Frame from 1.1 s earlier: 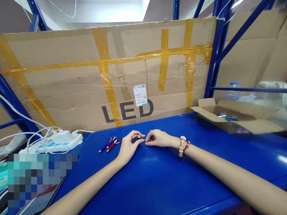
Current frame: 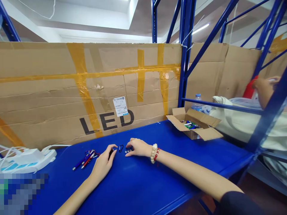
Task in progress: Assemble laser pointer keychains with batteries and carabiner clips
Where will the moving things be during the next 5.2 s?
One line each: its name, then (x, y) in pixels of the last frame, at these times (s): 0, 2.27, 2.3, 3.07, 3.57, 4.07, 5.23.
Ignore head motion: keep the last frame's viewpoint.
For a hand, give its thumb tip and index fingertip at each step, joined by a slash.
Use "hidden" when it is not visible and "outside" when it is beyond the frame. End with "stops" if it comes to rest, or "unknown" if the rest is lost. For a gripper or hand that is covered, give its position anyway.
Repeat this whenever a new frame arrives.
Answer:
small open cardboard box: (193, 125) (180, 131) stops
left hand: (115, 150)/(117, 148) (115, 152)/(116, 154) stops
right hand: (126, 158)/(126, 149) (173, 130)/(173, 129) (173, 130)/(173, 129) (173, 128)/(173, 128) (173, 124)/(172, 123) (174, 128)/(175, 127) (176, 127)/(177, 126)

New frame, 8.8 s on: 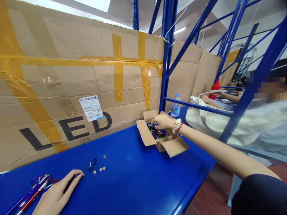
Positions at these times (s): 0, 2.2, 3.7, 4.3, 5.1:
right hand: (156, 129)/(153, 128) (153, 138)/(154, 136) (133, 157)/(133, 159) (158, 132)/(156, 132) (152, 128)/(153, 125)

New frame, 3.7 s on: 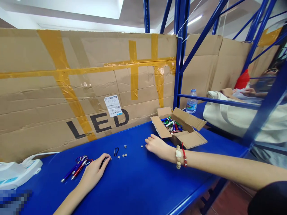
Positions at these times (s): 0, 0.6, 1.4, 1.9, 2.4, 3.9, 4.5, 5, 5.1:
silver button battery: (126, 155) (126, 155) (126, 155) (126, 155) (126, 155) (124, 154) (127, 159) (170, 122) hidden
right hand: (151, 147)/(150, 149) (173, 127)/(171, 126) (167, 123)/(168, 121) (168, 127)/(168, 126) (167, 131)/(167, 129) (122, 161)/(122, 155) (126, 163)/(127, 160) (171, 124)/(170, 125) (175, 125)/(173, 127)

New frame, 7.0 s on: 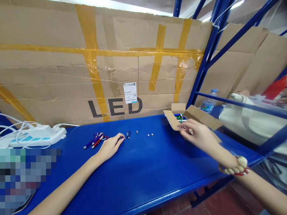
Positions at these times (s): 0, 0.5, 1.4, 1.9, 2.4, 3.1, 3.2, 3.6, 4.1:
small open cardboard box: (191, 122) (191, 122) (190, 116) stops
left hand: (123, 138)/(125, 138) (124, 138)/(125, 139) (124, 138)/(125, 139) (124, 138)/(126, 139) (122, 135)/(124, 134) (129, 141)/(129, 142) (129, 141)/(129, 139) (127, 138)/(126, 135) (129, 144)/(130, 142)
right hand: (181, 130)/(178, 129) (177, 143)/(178, 135) (176, 130)/(179, 124) (168, 121)/(176, 118) (149, 133)/(150, 131) (135, 140)/(131, 137) (133, 139)/(127, 138) (130, 137)/(128, 138) (141, 139)/(139, 140)

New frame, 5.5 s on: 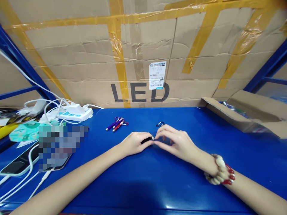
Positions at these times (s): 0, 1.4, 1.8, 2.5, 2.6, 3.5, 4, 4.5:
silver button battery: (182, 130) (182, 130) (182, 130) (182, 130) (179, 129) (161, 136) (152, 137) hidden
right hand: (158, 139)/(156, 137) (158, 137)/(154, 133) (157, 138)/(153, 137) (176, 125)/(180, 126) (178, 128)/(181, 129) (161, 135)/(161, 134) (156, 138)/(153, 137) (165, 126)/(162, 123)

